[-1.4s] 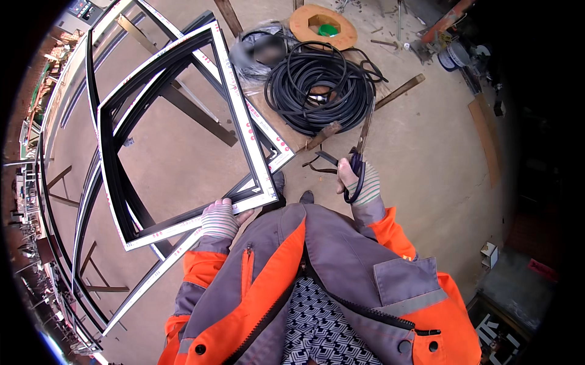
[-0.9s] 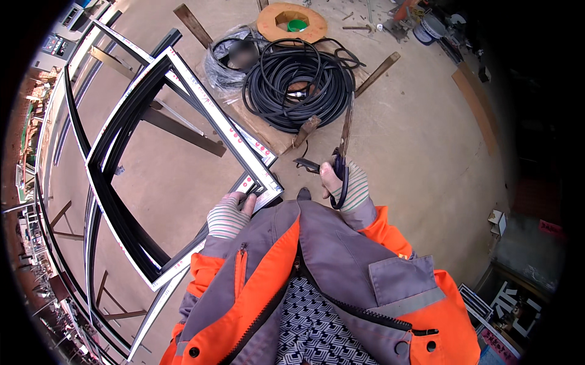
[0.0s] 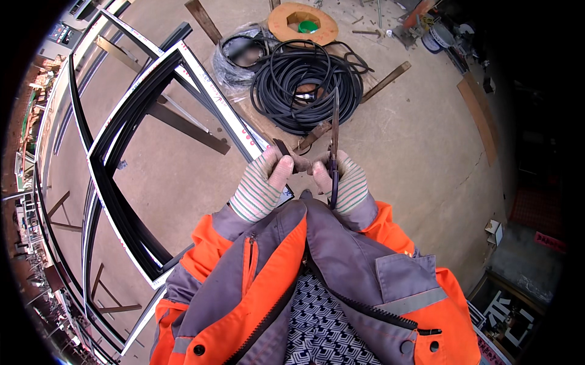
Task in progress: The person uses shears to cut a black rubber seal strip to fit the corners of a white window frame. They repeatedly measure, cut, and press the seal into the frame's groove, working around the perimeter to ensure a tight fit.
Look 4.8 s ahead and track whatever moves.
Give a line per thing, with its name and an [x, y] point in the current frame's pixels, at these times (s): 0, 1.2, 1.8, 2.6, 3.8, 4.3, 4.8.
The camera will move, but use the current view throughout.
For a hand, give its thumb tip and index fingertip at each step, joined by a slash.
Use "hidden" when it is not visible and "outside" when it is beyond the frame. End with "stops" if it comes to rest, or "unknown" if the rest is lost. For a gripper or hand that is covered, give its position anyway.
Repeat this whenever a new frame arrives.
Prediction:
dark-handled shears: [334, 153] [335, 194] [336, 194] [337, 196] [348, 155] [323, 172] [331, 175]
black rubber seal strip: [284, 151] [300, 158] [301, 159] [302, 162] [321, 154] [300, 173] [251, 148]
left hand: [290, 160]/[298, 161] [291, 161]/[291, 160] [293, 164]/[293, 159] [294, 166]/[292, 164] [319, 160]/[322, 159] [287, 148]/[292, 146] [191, 111]/[195, 109]
right hand: [314, 166]/[318, 168] [336, 208]/[333, 214] [335, 212]/[344, 217] [336, 210]/[342, 218] [331, 168]/[325, 164] [310, 193]/[311, 196] [321, 191]/[325, 192]

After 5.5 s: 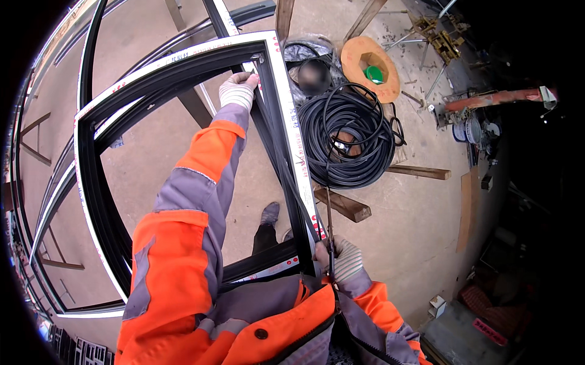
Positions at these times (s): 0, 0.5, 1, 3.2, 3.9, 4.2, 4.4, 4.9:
dark-handled shears: [330, 237] [320, 223] [321, 217] [321, 214] [321, 211] stops
black rubber seal strip: [288, 173] [281, 161] [282, 160] [277, 161] stops
left hand: [255, 77]/[252, 76] [257, 67]/[252, 69] [257, 66]/[248, 72] [259, 69]/[239, 79] [259, 61]/[235, 75] [260, 71]/[239, 80] [260, 70]/[239, 81] [261, 78]/[241, 87]
right hand: [318, 246]/[320, 251] [308, 235]/[311, 238] [310, 228]/[313, 231] [311, 225]/[312, 231] [310, 222]/[311, 227] stops

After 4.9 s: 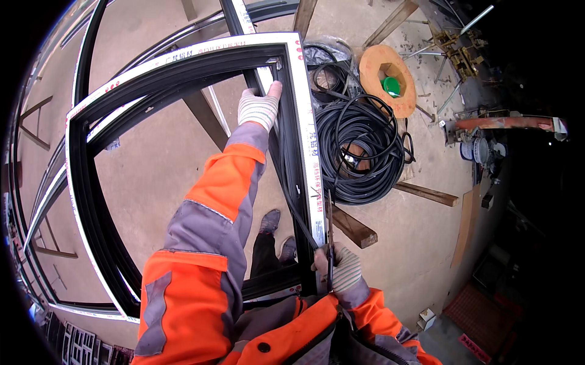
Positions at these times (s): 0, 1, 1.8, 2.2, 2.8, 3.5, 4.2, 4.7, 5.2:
dark-handled shears: [330, 242] [330, 241] [329, 240] [327, 240] [326, 237] [327, 260] [336, 289] [319, 294] [315, 292]
black rubber seal strip: [287, 189] [291, 195] [292, 199] [294, 200] [294, 201] [298, 213] [299, 240] stops
white window frame: [190, 173] [190, 175] [191, 176] [191, 174] [191, 173] [190, 177] [196, 187] stops
left hand: [278, 85]/[254, 92] [281, 106]/[261, 109] [284, 121]/[264, 121] [284, 130]/[267, 130] [283, 139]/[270, 141] [285, 148]/[279, 155] [283, 147]/[275, 150] [283, 149]/[278, 152] [285, 144]/[283, 152]
right hand: [319, 252]/[319, 257] [318, 250]/[318, 255] [316, 249]/[318, 253] [315, 249]/[316, 253] [314, 246]/[316, 250] [317, 269]/[317, 271] [323, 301]/[325, 299] [309, 309]/[316, 307] [306, 307]/[312, 306]

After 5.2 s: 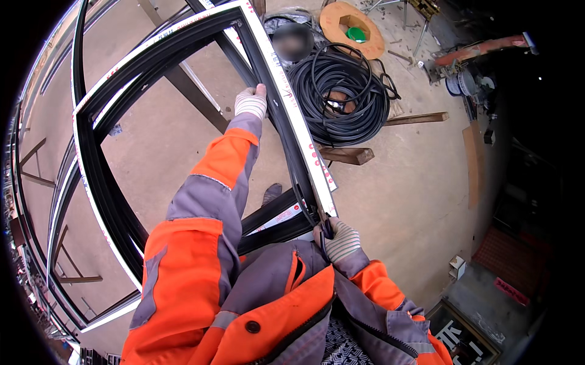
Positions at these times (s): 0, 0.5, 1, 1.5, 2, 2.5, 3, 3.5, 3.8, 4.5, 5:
dark-handled shears: [322, 213] [324, 211] [323, 209] [323, 208] [324, 208] [326, 205] [325, 201] [327, 204] [329, 207] [343, 227] [338, 225]
black rubber seal strip: [290, 162] [289, 167] [289, 170] [289, 174] [291, 173] [291, 175] [293, 177] [298, 180] [300, 183] [307, 195] [307, 197]
white window frame: [192, 135] [192, 133] [192, 130] [192, 135] [192, 141] [192, 142] [193, 134] [194, 134] [193, 140] [201, 144] [199, 145]
left hand: [262, 85]/[263, 96] [261, 96]/[259, 103] [267, 106]/[262, 111] [270, 112]/[265, 116] [274, 120]/[268, 126] [278, 128]/[273, 132] [281, 134]/[277, 138] [282, 136]/[281, 143] [283, 144]/[280, 147] [287, 151]/[287, 156] [294, 161]/[291, 164]
right hand: [316, 230]/[323, 230] [317, 228]/[323, 228] [316, 226]/[321, 227] [316, 226]/[321, 224] [316, 223]/[321, 225] [318, 221]/[323, 222] [317, 220]/[322, 221] [318, 222]/[323, 221] [319, 225]/[324, 226] [334, 241]/[338, 243] [329, 236]/[333, 238]

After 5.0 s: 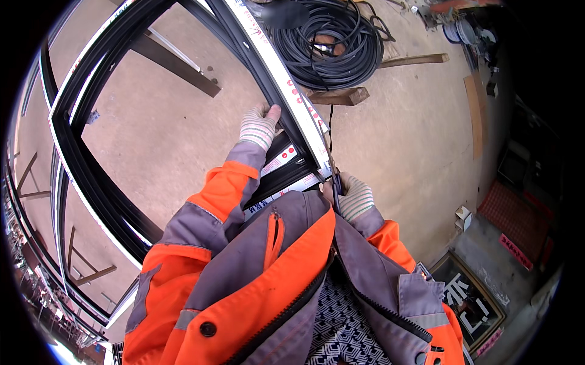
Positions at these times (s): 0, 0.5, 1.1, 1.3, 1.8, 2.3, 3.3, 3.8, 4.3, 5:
black rubber seal strip: [297, 143] [299, 148] [302, 153] [302, 156] [307, 161] [305, 158] [309, 161] [309, 163] [308, 158] [294, 138]
left hand: [279, 106]/[277, 110] [283, 116]/[281, 120] [288, 124]/[284, 126] [288, 130]/[284, 133] [291, 142]/[285, 138] [296, 145]/[288, 138] [300, 151]/[293, 139] [299, 153]/[289, 137] [295, 147]/[288, 142] [276, 112]/[271, 111]

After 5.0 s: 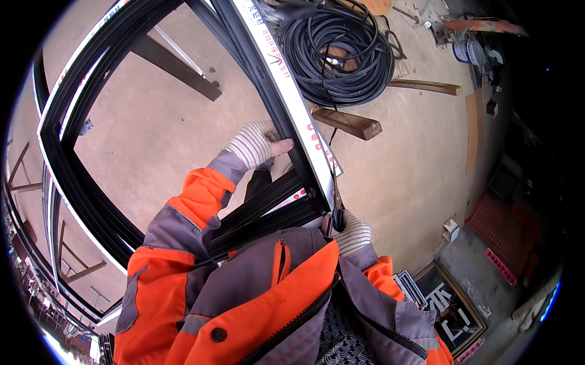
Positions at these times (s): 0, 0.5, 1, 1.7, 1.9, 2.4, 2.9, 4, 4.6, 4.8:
dark-handled shears: [337, 203] [338, 202] [339, 201] [334, 201] [333, 197] [330, 194] [330, 193] [327, 186] [335, 168] [341, 131]
black rubber seal strip: [304, 173] [285, 121] [274, 95] [284, 117] [293, 148] [302, 163] [307, 165] [303, 150] [315, 160] [315, 162]
white window frame: [172, 128] [161, 122] [162, 113] [174, 117] [179, 125] [186, 155] [192, 141] [179, 137] [182, 141] [178, 154]
left hand: [289, 145]/[282, 141] [245, 43]/[238, 55] outside/[214, 14] outside/[204, 7] [221, 47]/[214, 53] [300, 191]/[305, 185] [302, 190]/[307, 188] [303, 187]/[310, 182] [307, 182]/[310, 175] [298, 164]/[299, 155]
right hand: [326, 220]/[335, 221] [327, 220]/[337, 221] [330, 222]/[338, 226] [323, 220]/[332, 223] [324, 217]/[331, 221] [322, 215]/[332, 213] [321, 213]/[332, 211] [322, 207]/[332, 204] [334, 191]/[345, 177] [329, 157]/[346, 143]

